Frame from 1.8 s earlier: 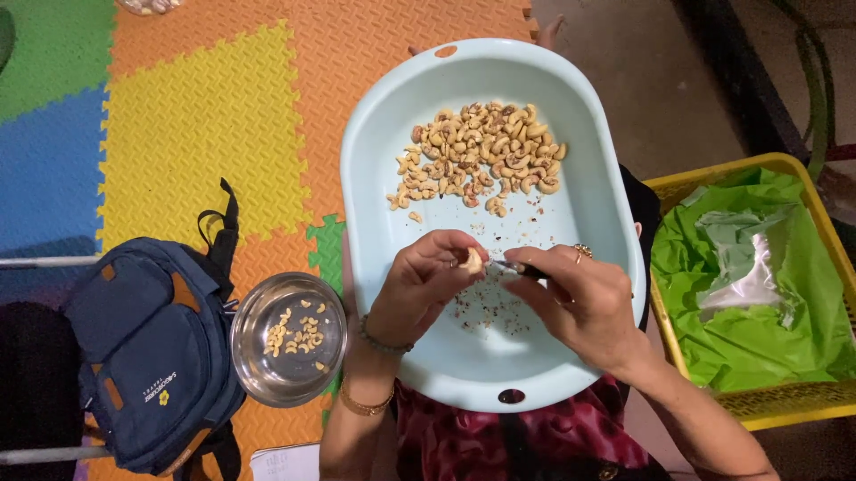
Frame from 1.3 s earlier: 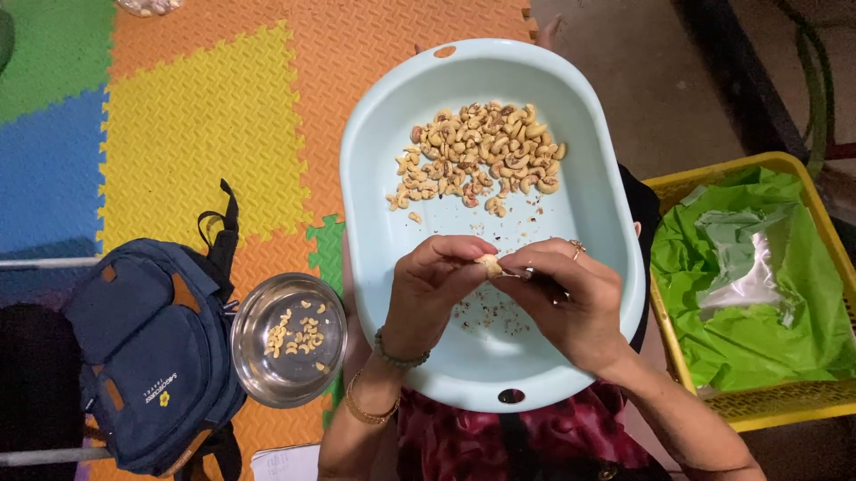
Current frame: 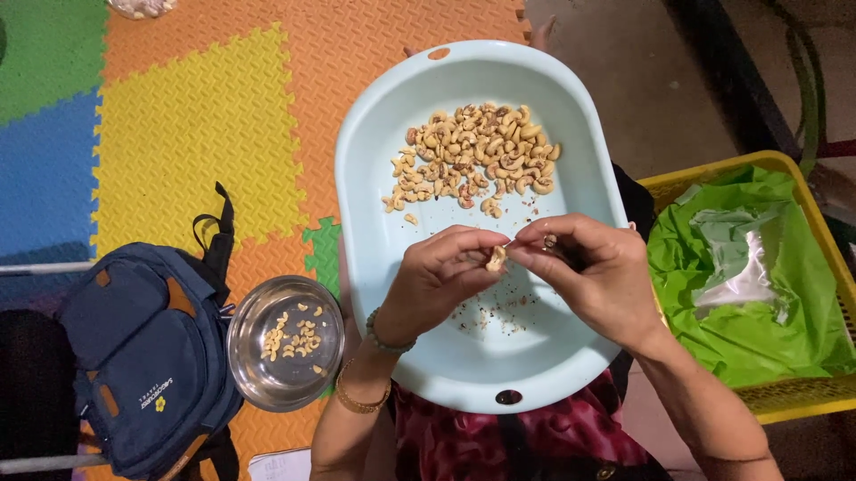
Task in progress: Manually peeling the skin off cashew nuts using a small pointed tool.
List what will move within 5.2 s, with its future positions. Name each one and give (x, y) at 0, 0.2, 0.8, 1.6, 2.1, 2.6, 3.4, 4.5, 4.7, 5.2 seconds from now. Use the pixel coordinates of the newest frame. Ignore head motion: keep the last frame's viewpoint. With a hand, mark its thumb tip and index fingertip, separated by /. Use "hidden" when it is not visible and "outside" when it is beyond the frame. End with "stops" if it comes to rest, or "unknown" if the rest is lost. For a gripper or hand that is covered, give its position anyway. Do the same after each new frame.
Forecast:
small black-handled peeling knife: (556, 246) (547, 247) (521, 270) (520, 262) (516, 257) (514, 259) (521, 240) (529, 264) (532, 259) (510, 262)
cashew nut: (496, 259) (490, 256) (485, 254) (478, 257) (471, 250) (474, 241) (475, 251) (486, 253) (483, 252) (476, 245)
left hand: (494, 276)/(501, 241) (489, 275)/(496, 241) (485, 268)/(484, 236) (480, 274)/(485, 243) (459, 251)/(473, 238) (463, 253)/(466, 245) (460, 250)/(469, 248) (482, 261)/(487, 243) (465, 255)/(473, 244) (465, 259)/(467, 245)
right hand: (519, 259)/(521, 241) (535, 256)/(515, 236) (518, 273)/(506, 256) (518, 261)/(511, 247) (511, 261)/(499, 252) (504, 261)/(497, 251) (514, 244)/(507, 232) (499, 262)/(499, 252) (508, 259)/(500, 247) (504, 263)/(492, 247)

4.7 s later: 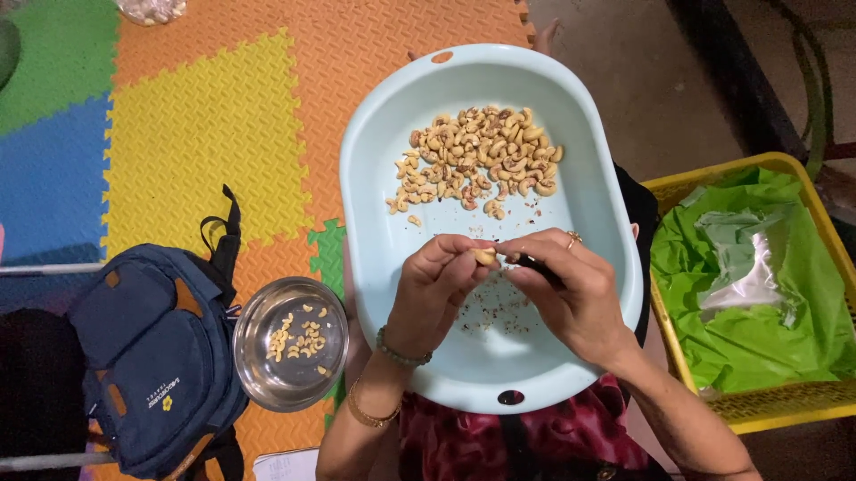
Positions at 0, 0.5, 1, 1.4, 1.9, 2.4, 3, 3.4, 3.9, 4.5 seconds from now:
small black-handled peeling knife: (534, 265) (512, 268) (509, 267) (508, 267) (506, 266) (513, 256) (584, 228) (582, 230) (589, 235) (512, 258)
cashew nut: (486, 257) (478, 250) (471, 248) (469, 250) (466, 250) (464, 254) hidden hidden hidden hidden
left hand: (467, 260)/(475, 249) (467, 264)/(469, 250) (462, 261)/(457, 250) (465, 261)/(456, 255) (462, 263)/(455, 257) (456, 261)/(449, 252) (315, 304)/(309, 303) (308, 249)/(304, 247) (433, 198)/(438, 192) (454, 259)/(462, 220)
right hand: (509, 264)/(502, 253) (506, 268)/(494, 252) (502, 268)/(488, 251) (501, 272)/(487, 256) (502, 267)/(495, 251) (508, 258)/(499, 245) (591, 238)/(566, 222) (585, 240)/(563, 225) (594, 244)/(572, 230) (512, 266)/(496, 256)

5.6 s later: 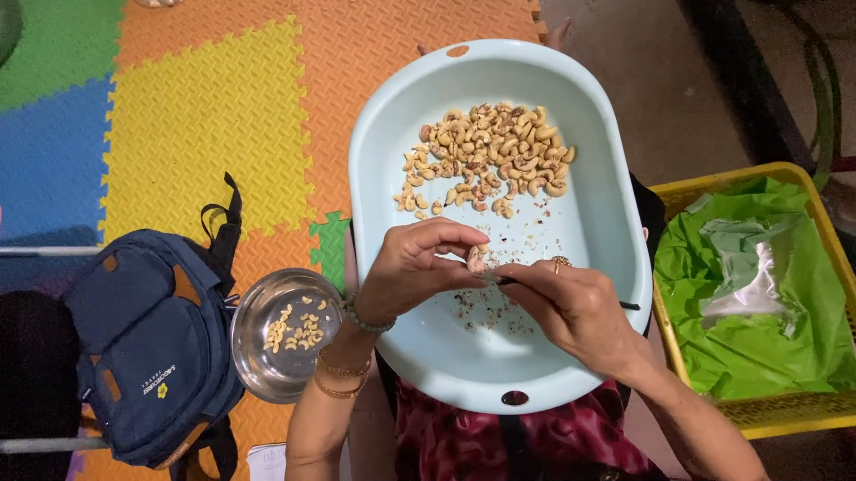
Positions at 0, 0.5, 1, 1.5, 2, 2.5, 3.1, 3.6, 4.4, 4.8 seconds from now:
small black-handled peeling knife: (512, 279) (514, 285) (516, 290) (494, 296) (509, 290) (548, 270) (557, 278) (550, 285) (561, 271) (559, 262)
cashew nut: (477, 259) (480, 265) (482, 270) (457, 279) (481, 278) (518, 262) (523, 255) (518, 263) (521, 256) (509, 248)
left hand: (479, 282)/(483, 241) (481, 287)/(485, 244) (490, 293)/(488, 248) (469, 302)/(462, 262) (488, 302)/(484, 262) (523, 286)/(524, 242) (525, 278)/(527, 236) (521, 284)/(521, 245) (520, 282)/(524, 236) (509, 265)/(510, 232)
right hand: (514, 288)/(499, 274) (514, 290)/(505, 279) (517, 292)/(506, 281) (495, 298)/(486, 287) (516, 288)/(503, 281) (556, 275)/(540, 262) (563, 282)/(549, 269) (557, 284)/(544, 272) (573, 279)/(548, 264) (566, 271)/(543, 256)

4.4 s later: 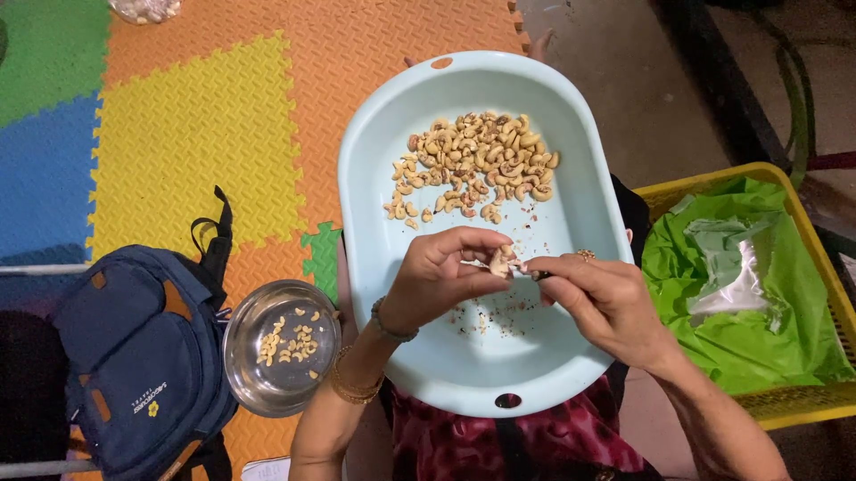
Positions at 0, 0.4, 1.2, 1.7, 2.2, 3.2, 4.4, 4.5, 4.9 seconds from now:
small black-handled peeling knife: (540, 274) (537, 266) (531, 264) (538, 266) (528, 268) (510, 264) (531, 269) (530, 271) (538, 253)
cashew nut: (502, 261) (491, 254) (472, 263) (486, 267) (482, 263) (467, 249) (495, 259) stops
left hand: (502, 287)/(504, 241) (491, 270)/(491, 238) (485, 276)/(486, 251) (498, 281)/(492, 257) (489, 270)/(491, 246) (472, 261)/(467, 238) (496, 278)/(496, 249) (490, 274)/(493, 248) (495, 270)/(489, 247)
right hand: (552, 281)/(528, 268) (545, 274)/(523, 260) (536, 275)/(519, 264) (516, 265)/(509, 259) (513, 261)/(499, 259) (512, 266)/(498, 258) (503, 280)/(499, 264) (500, 279)/(495, 263) (518, 268)/(510, 253)

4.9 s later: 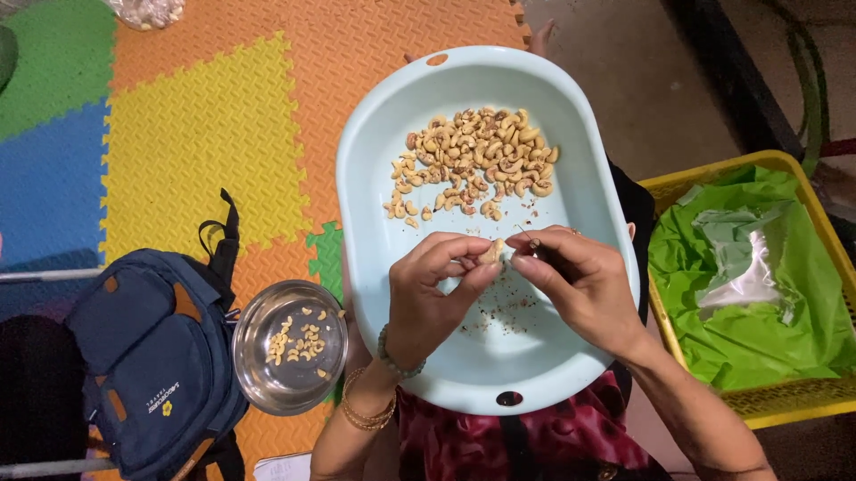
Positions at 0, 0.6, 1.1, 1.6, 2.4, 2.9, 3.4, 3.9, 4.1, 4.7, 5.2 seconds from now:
small black-handled peeling knife: (539, 249) (521, 261) (514, 263) (510, 262) (505, 265) (512, 261) (506, 266) (574, 261) (579, 250) (577, 254) (587, 246)
cashew nut: (491, 253) (485, 248) (481, 252) (476, 251) (467, 254) (465, 255) (469, 259) (295, 266) hidden hidden hidden
left hand: (495, 266)/(489, 243) (469, 260)/(488, 239) (470, 264)/(485, 242) (464, 263)/(480, 242) (458, 265)/(471, 242) (451, 261)/(468, 236) (453, 264)/(472, 241) (300, 276)/(293, 257) (319, 307)/(317, 311) (401, 229)/(403, 211) (422, 207)/(416, 216)
right hand: (519, 264)/(511, 249) (522, 267)/(509, 256) (513, 267)/(499, 257) (511, 267)/(499, 252) (507, 266)/(494, 257) (515, 261)/(499, 248) (506, 267)/(495, 258) (572, 257)/(554, 243) (576, 260)/(563, 237) (576, 266)/(564, 244) (586, 257)/(574, 237)

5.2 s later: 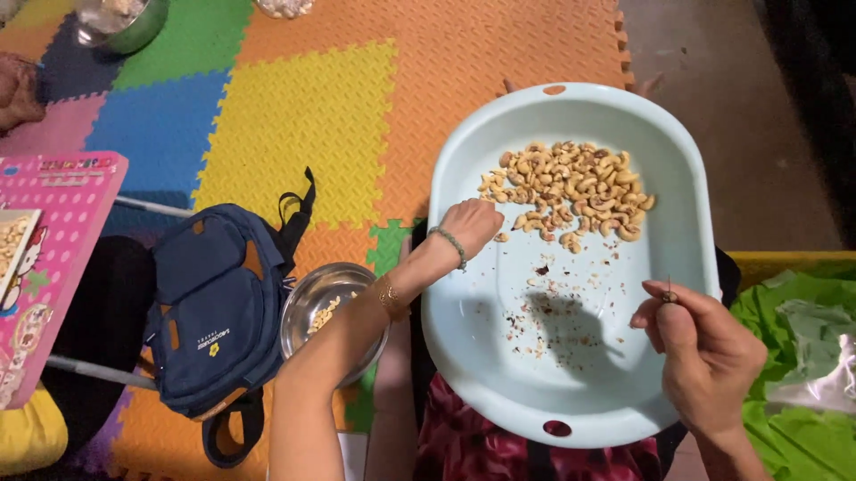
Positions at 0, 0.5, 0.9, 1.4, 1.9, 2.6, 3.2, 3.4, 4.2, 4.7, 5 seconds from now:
small black-handled peeling knife: (667, 297) (715, 286) (673, 289) (604, 294) (599, 295) (588, 302) stops
left hand: (488, 221)/(480, 229) (519, 211)/(518, 217) (531, 226)/(530, 223) (561, 298)/(566, 269) (559, 303)/(562, 264) (547, 302)/(554, 275) (541, 279)/(544, 264) (541, 280)/(544, 265) (549, 294)/(558, 277) (541, 285)/(547, 264) (539, 286)/(545, 267)
right hand: (665, 307)/(655, 284) (720, 290)/(705, 274) (650, 284)/(638, 262) (569, 294)/(575, 277) (599, 300)/(581, 274) (588, 308)/(577, 286) (588, 304)/(578, 290) stops

